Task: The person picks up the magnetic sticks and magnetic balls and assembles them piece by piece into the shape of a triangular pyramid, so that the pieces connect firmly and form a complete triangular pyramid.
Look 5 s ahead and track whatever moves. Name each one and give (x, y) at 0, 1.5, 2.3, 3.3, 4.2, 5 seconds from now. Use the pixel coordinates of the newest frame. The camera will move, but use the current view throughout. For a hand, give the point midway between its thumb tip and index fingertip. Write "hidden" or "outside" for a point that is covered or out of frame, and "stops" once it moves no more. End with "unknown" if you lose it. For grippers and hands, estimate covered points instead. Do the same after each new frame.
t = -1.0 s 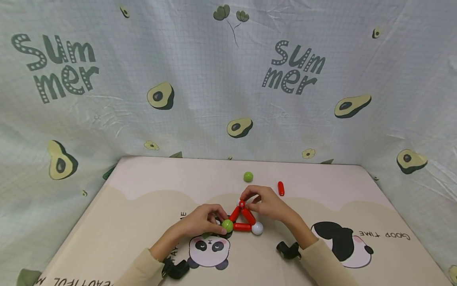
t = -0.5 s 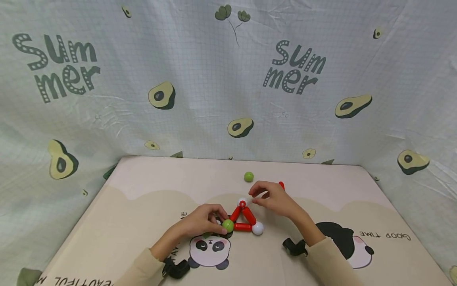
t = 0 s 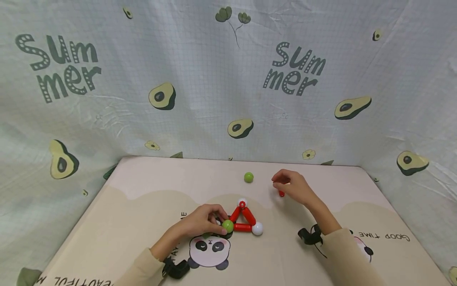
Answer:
red magnetic stick: (281, 191) (281, 187) (281, 183) (267, 184) (253, 195) (240, 210)
right hand: (271, 183) (278, 189) (276, 180) (264, 181) (250, 193) (238, 206)

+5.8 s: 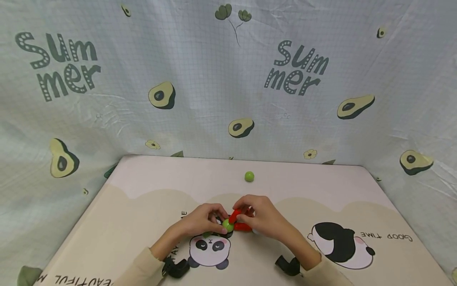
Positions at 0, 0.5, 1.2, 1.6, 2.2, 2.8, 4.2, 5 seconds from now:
green magnetic ball: (249, 176) (249, 176) (249, 176) (249, 176) (249, 176) (249, 176) (250, 178) (249, 187)
right hand: (233, 214) (232, 214) (234, 214) (241, 205) (250, 183) (246, 171) (246, 178) (245, 187)

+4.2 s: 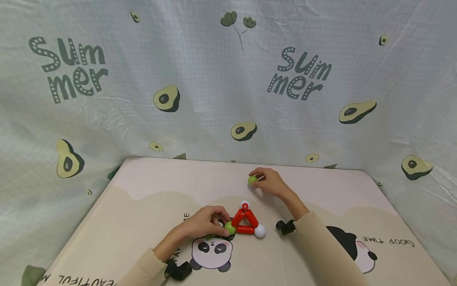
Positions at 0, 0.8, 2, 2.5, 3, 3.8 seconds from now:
green magnetic ball: (253, 180) (253, 189) (245, 208) (247, 206) (247, 206) (246, 209)
right hand: (248, 180) (248, 189) (240, 208) (243, 206) (245, 206) (242, 214)

